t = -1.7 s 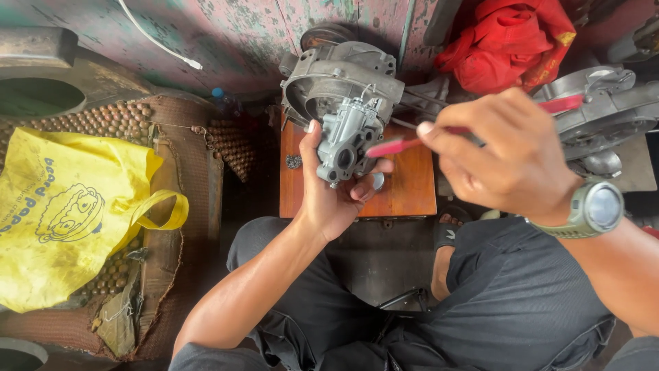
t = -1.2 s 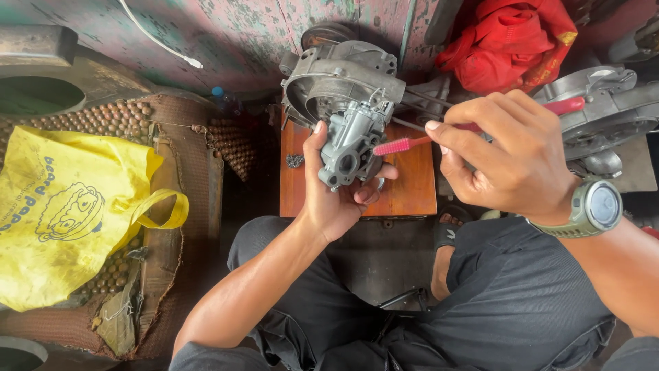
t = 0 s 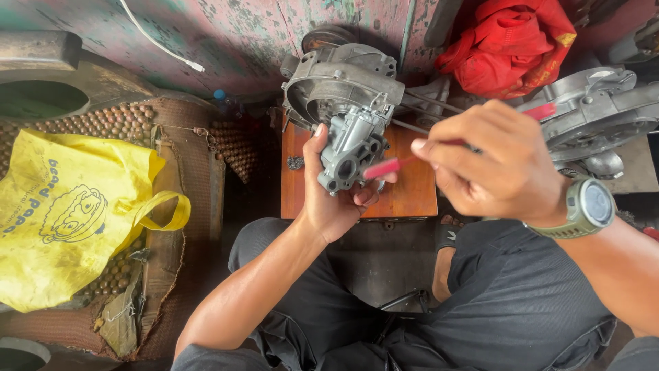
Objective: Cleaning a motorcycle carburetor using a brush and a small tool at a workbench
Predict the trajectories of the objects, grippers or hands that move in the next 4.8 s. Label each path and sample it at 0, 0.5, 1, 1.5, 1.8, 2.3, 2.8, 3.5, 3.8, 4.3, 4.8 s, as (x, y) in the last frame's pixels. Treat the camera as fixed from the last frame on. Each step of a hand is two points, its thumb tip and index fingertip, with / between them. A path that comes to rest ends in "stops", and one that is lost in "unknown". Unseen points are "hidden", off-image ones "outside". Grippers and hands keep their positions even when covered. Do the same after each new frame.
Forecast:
silver metal carburetor: (352, 149) (365, 151) (360, 142) (367, 146) (369, 145) (366, 142) (370, 143) (370, 152) (371, 152) (385, 157) (388, 158)
red toothbrush: (456, 142) (478, 118) (448, 152) (463, 120) (455, 123) (508, 73) (514, 79) (488, 94) (481, 102) (466, 104) (475, 117)
left hand: (323, 125)/(377, 148) (344, 136)/(365, 153) (358, 146)/(337, 114) (352, 159)/(354, 149) (364, 157)/(353, 137) (369, 172)/(345, 125) (374, 176)/(346, 122) (378, 182)/(350, 118) (381, 185)/(350, 122) (393, 193)/(363, 128) (396, 193)/(367, 130)
right hand: (433, 151)/(424, 153) (461, 114)/(437, 129) (422, 168)/(404, 171) (452, 123)/(419, 138) (435, 143)/(411, 151) (488, 78)/(459, 97) (491, 88)/(460, 103) (477, 91)/(454, 100) (462, 102)/(455, 104) (438, 118)/(460, 132) (444, 116)/(433, 119)

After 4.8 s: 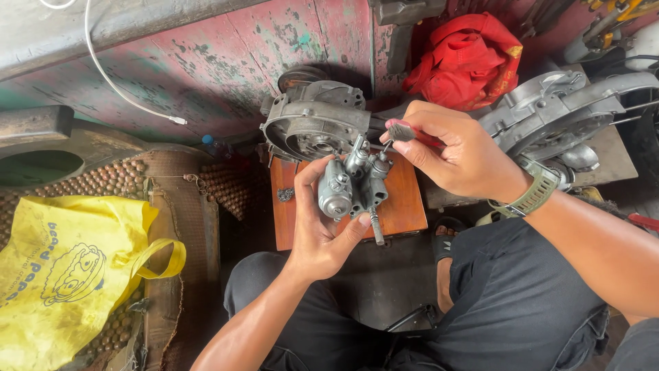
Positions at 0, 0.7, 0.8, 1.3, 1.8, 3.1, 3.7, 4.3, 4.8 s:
silver metal carburetor: (354, 185) (353, 187) (353, 187) (357, 188) (358, 187) (366, 205) (358, 201) stops
red toothbrush: (426, 139) (431, 133) (430, 135) (426, 136) (407, 145) (396, 144) (409, 124) (414, 130) (415, 134)
left hand: (365, 216)/(332, 162) (366, 219)/(333, 164) (366, 219)/(332, 163) (369, 220)/(336, 164) (372, 218)/(338, 152) (393, 231)/(338, 179) (381, 227)/(335, 165) stops
right hand: (398, 141)/(391, 144) (405, 145)/(391, 138) (403, 147)/(391, 138) (394, 148)/(386, 137) (390, 141)/(391, 147) (392, 149)/(390, 145) (396, 128)/(397, 130) (411, 131)/(399, 133) (401, 129)/(400, 135)

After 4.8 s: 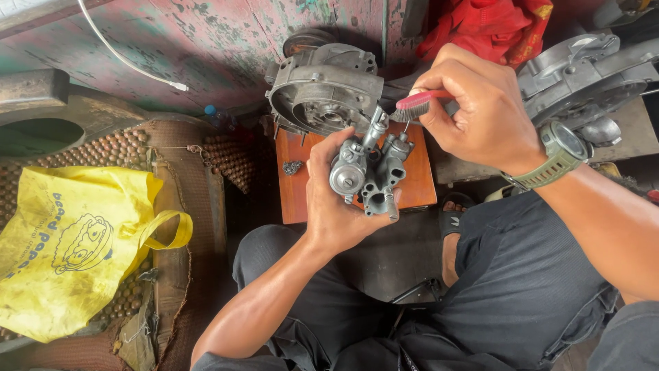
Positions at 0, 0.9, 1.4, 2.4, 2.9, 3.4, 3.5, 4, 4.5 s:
silver metal carburetor: (370, 173) (370, 177) (339, 152) (325, 144) stops
red toothbrush: (438, 95) (441, 117) (446, 94) (401, 153) (403, 144) (405, 153) (404, 155) (406, 156) (412, 154)
left hand: (395, 198)/(351, 133) (399, 201)/(353, 141) (331, 164)/(325, 122) (290, 134)/(347, 134) (286, 136)/(341, 129) (291, 135)/(340, 128) (290, 135)/(338, 128) (292, 133)/(339, 128) (294, 133)/(343, 131)
right hand: (422, 90)/(420, 98) (415, 122)/(409, 117) (439, 101)/(434, 86) (396, 158)/(379, 151) (391, 153)/(385, 150) (399, 155)/(380, 157) (399, 162)/(378, 156) (399, 167)/(379, 157) (398, 159)/(377, 154)

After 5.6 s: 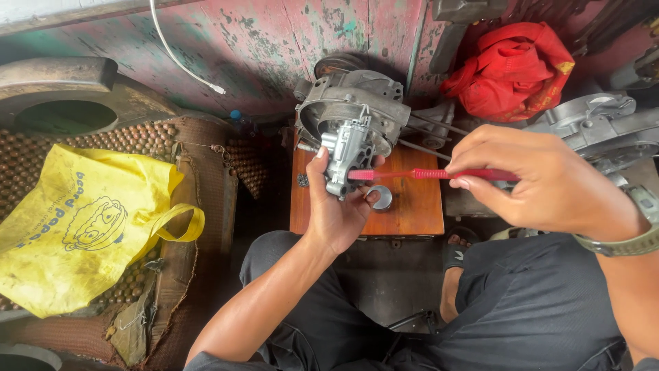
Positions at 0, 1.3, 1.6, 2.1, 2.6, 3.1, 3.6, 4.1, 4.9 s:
silver metal carburetor: (349, 157) (363, 160) (363, 161) (365, 164) (365, 166) (363, 169) (365, 170) stops
red toothbrush: (438, 174) (451, 168) (448, 176) (447, 173) (441, 189) (439, 197) (442, 195) (439, 198) (440, 200)
left hand: (324, 150)/(366, 145) (343, 148)/(369, 145) (345, 148)/(367, 149) (347, 150)/(366, 153) (348, 145)/(368, 162) (345, 147)/(374, 160) (347, 150)/(377, 163) (348, 147)/(377, 160) (353, 147)/(379, 162)
right hand: (460, 180)/(449, 175) (447, 174)/(437, 164) (445, 179)/(431, 172) (445, 177)/(440, 168) (427, 189)/(424, 182) (425, 197)/(423, 190) (422, 196)/(422, 190) (423, 197)/(424, 195) (421, 198)/(426, 197)

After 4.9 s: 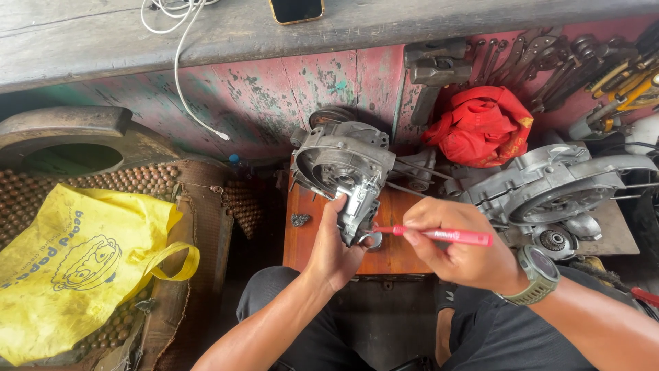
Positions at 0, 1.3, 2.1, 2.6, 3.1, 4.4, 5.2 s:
right hand: (406, 232)/(410, 230) (399, 237)/(409, 244) (400, 238)/(412, 244) (403, 224)/(422, 239) (400, 229)/(414, 238) (401, 234)/(411, 243) (398, 239)/(408, 244)

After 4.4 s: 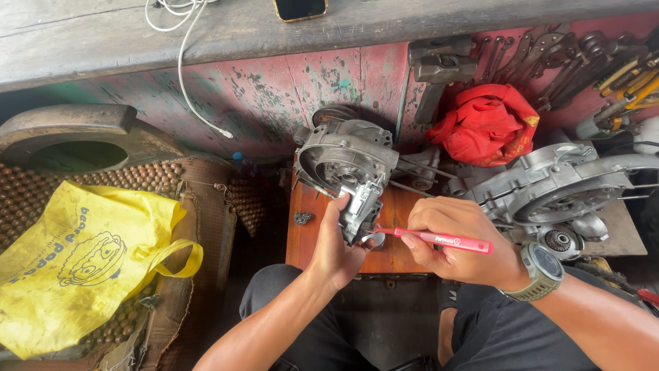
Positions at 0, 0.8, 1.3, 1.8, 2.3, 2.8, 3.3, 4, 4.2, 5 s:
right hand: (403, 234)/(414, 242) (401, 239)/(411, 243) (407, 226)/(419, 236) (403, 236)/(410, 242) (406, 227)/(418, 236) (403, 239)/(414, 243) (402, 230)/(421, 241) (403, 235)/(418, 245) (403, 233)/(414, 239) (403, 235)/(408, 230)

